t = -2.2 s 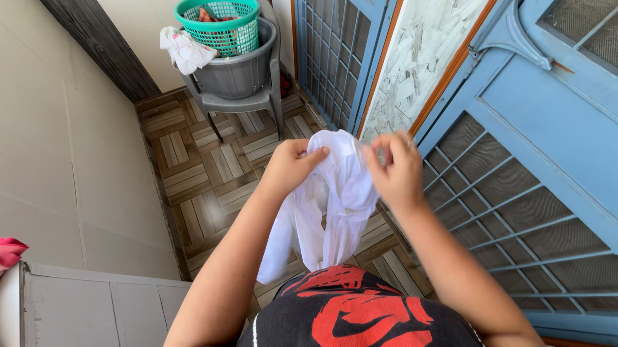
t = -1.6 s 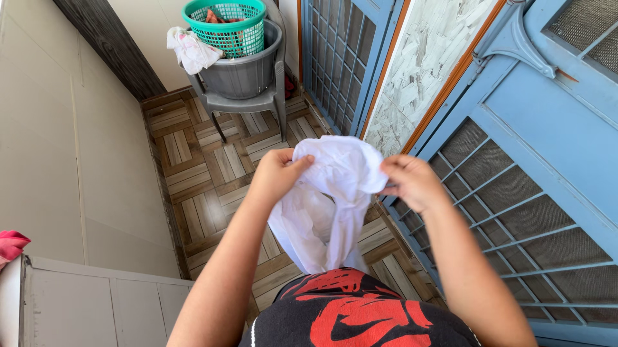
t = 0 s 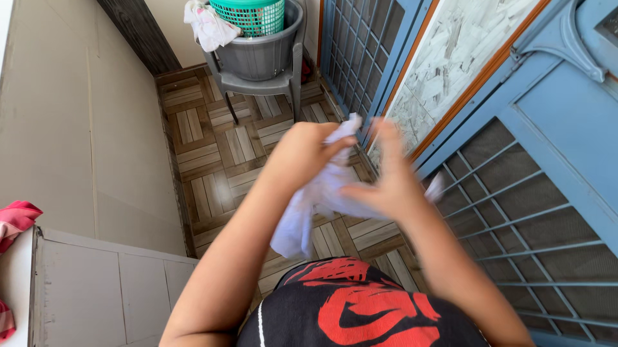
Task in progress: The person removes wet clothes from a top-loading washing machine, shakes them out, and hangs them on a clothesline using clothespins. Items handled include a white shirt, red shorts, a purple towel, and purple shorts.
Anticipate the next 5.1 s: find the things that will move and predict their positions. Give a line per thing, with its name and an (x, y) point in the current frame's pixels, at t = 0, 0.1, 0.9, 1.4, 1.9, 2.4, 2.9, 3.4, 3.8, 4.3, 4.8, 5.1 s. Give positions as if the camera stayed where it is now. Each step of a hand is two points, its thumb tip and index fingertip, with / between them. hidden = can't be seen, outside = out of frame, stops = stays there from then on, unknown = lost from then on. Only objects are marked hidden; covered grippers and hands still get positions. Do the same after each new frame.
white shirt: (323, 188) (330, 196) (330, 181) (299, 191) (292, 185) (294, 191) (291, 161) (288, 158) (261, 170) (215, 165) (143, 158) (112, 148)
left hand: (347, 144)/(336, 142) (357, 143)/(340, 136) (282, 146)/(290, 139) (280, 153)/(283, 140) (276, 146)/(278, 136) (281, 161)/(275, 154) (276, 136)/(271, 126) (269, 133)/(265, 127) (233, 151)/(222, 143) (186, 140)/(182, 136) (114, 135)/(108, 127) (79, 126)/(71, 123)
right hand: (353, 185)/(387, 126) (337, 171)/(348, 119) (372, 147)/(406, 90) (321, 158)/(323, 141) (316, 172)/(324, 143) (311, 171)/(318, 144) (296, 145)/(299, 115) (292, 141)/(296, 123) (257, 153)/(260, 134) (207, 144)/(208, 123) (136, 137)/(136, 117) (111, 119)/(114, 103)

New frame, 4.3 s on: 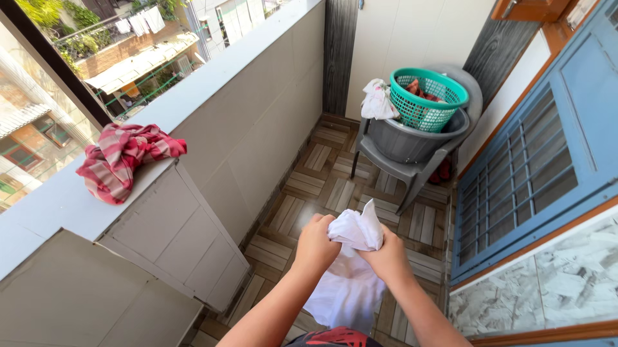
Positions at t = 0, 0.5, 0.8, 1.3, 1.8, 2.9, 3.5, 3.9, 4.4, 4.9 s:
white shirt: (350, 268) (298, 224) (282, 202) (268, 185) (278, 173) (229, 211) (191, 226) (201, 205) (247, 194) (253, 205)
left hand: (341, 233)/(338, 226) (291, 195)/(290, 186) (274, 177)/(270, 171) (266, 152)/(264, 151) (253, 155)/(252, 142) (210, 194)/(204, 189) (186, 204)/(176, 198) (193, 196)/(179, 185) (227, 190)/(216, 182) (244, 199)/(230, 197)
right hand: (354, 245)/(364, 226) (304, 206)/(313, 189) (294, 180)/(303, 169) (282, 165)/(294, 155) (286, 151)/(286, 142) (234, 185)/(228, 176) (192, 193)/(194, 179) (202, 189)/(200, 182) (241, 184)/(235, 174) (232, 190)/(226, 181)

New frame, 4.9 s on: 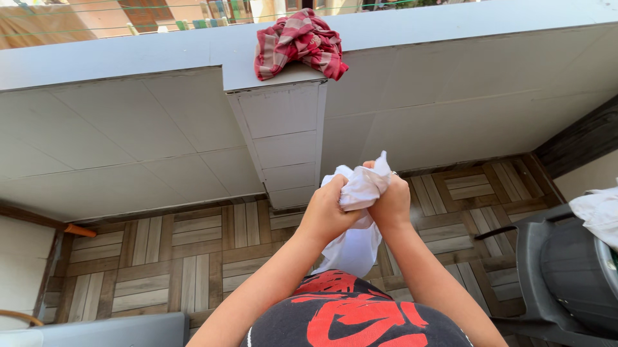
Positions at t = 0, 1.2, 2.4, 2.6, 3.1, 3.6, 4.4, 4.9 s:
white shirt: (357, 214) (222, 219) (180, 183) (201, 190) (195, 187) (162, 203) (254, 254) (376, 280)
left hand: (357, 202)/(349, 188) (211, 194)/(231, 195) (115, 169)/(131, 167) (121, 158)/(127, 160) (45, 148)/(65, 149) (162, 154)/(180, 148) (247, 244)/(265, 206) (357, 193)/(361, 200)
right hand: (359, 179)/(365, 167) (242, 193)/(227, 185) (363, 127)/(354, 133) (372, 124)/(364, 127) (481, 160)/(481, 173) (219, 198)/(225, 145) (294, 224)/(288, 222) (467, 306)/(471, 298)

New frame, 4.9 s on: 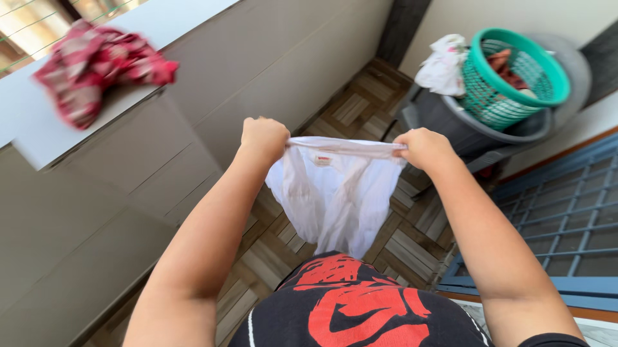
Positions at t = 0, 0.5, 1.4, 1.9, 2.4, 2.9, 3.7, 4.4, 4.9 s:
white shirt: (335, 191) (502, 90) (391, 140) (480, 70) (425, 151) (383, 157) (248, 164) (26, 278) outside
left hand: (273, 144)/(280, 147) (354, 47)/(360, 7) (371, 91)/(366, 87) (378, 87)/(387, 74) (375, 140)/(387, 112) (406, 95)/(410, 92) (87, 136)/(87, 129) outside outside
right hand: (397, 155)/(395, 148) outside (480, 114)/(473, 114) (474, 119)/(468, 119) (489, 92)/(480, 89) (409, 163)/(397, 138) (333, 119)/(337, 91) (178, 176)/(177, 170) (27, 267)/(5, 243)

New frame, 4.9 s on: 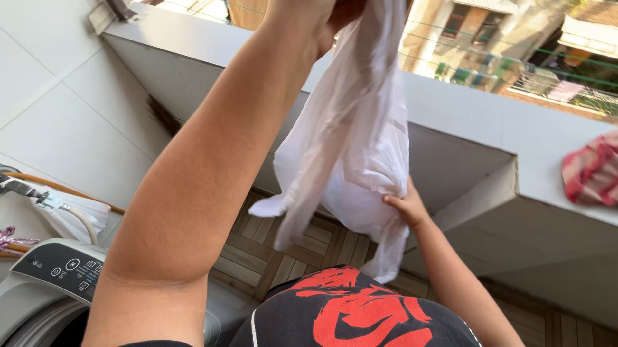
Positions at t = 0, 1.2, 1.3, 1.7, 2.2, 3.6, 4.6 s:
white shirt: (352, 145) outside outside outside outside outside (404, 2)
left hand: (279, 3)/(291, 15) outside outside outside outside outside outside
right hand: (386, 199)/(394, 172) outside outside outside (450, 18)/(462, 14) outside (463, 6)/outside

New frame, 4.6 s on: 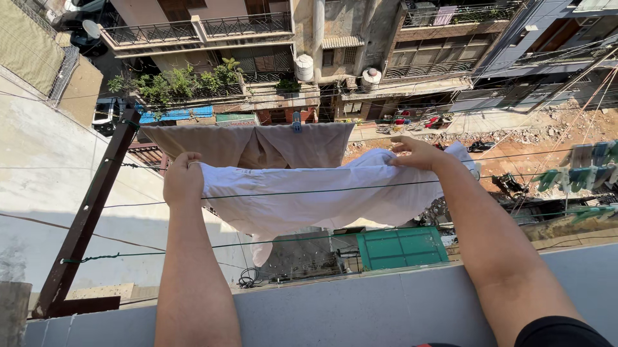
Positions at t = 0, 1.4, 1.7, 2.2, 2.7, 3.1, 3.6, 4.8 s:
white shirt: (323, 193) (322, 173) (318, 188) (317, 188) (319, 181) (307, 183) (309, 187) (295, 190)
left hand: (192, 167)/(196, 159) (116, 154)/(130, 157) (130, 165)/(113, 153) (115, 172)/(123, 164) (127, 173)/(129, 165) (124, 168)/(127, 161) (134, 170)/(139, 165) (272, 171)/(277, 157)
right hand: (390, 163)/(391, 140) (504, 106)/(510, 112) (475, 149)/(478, 151) (494, 152)/(500, 163) (517, 122)/(514, 125) (496, 134)/(501, 134) (490, 146)/(493, 146) (573, 132)/(575, 131)

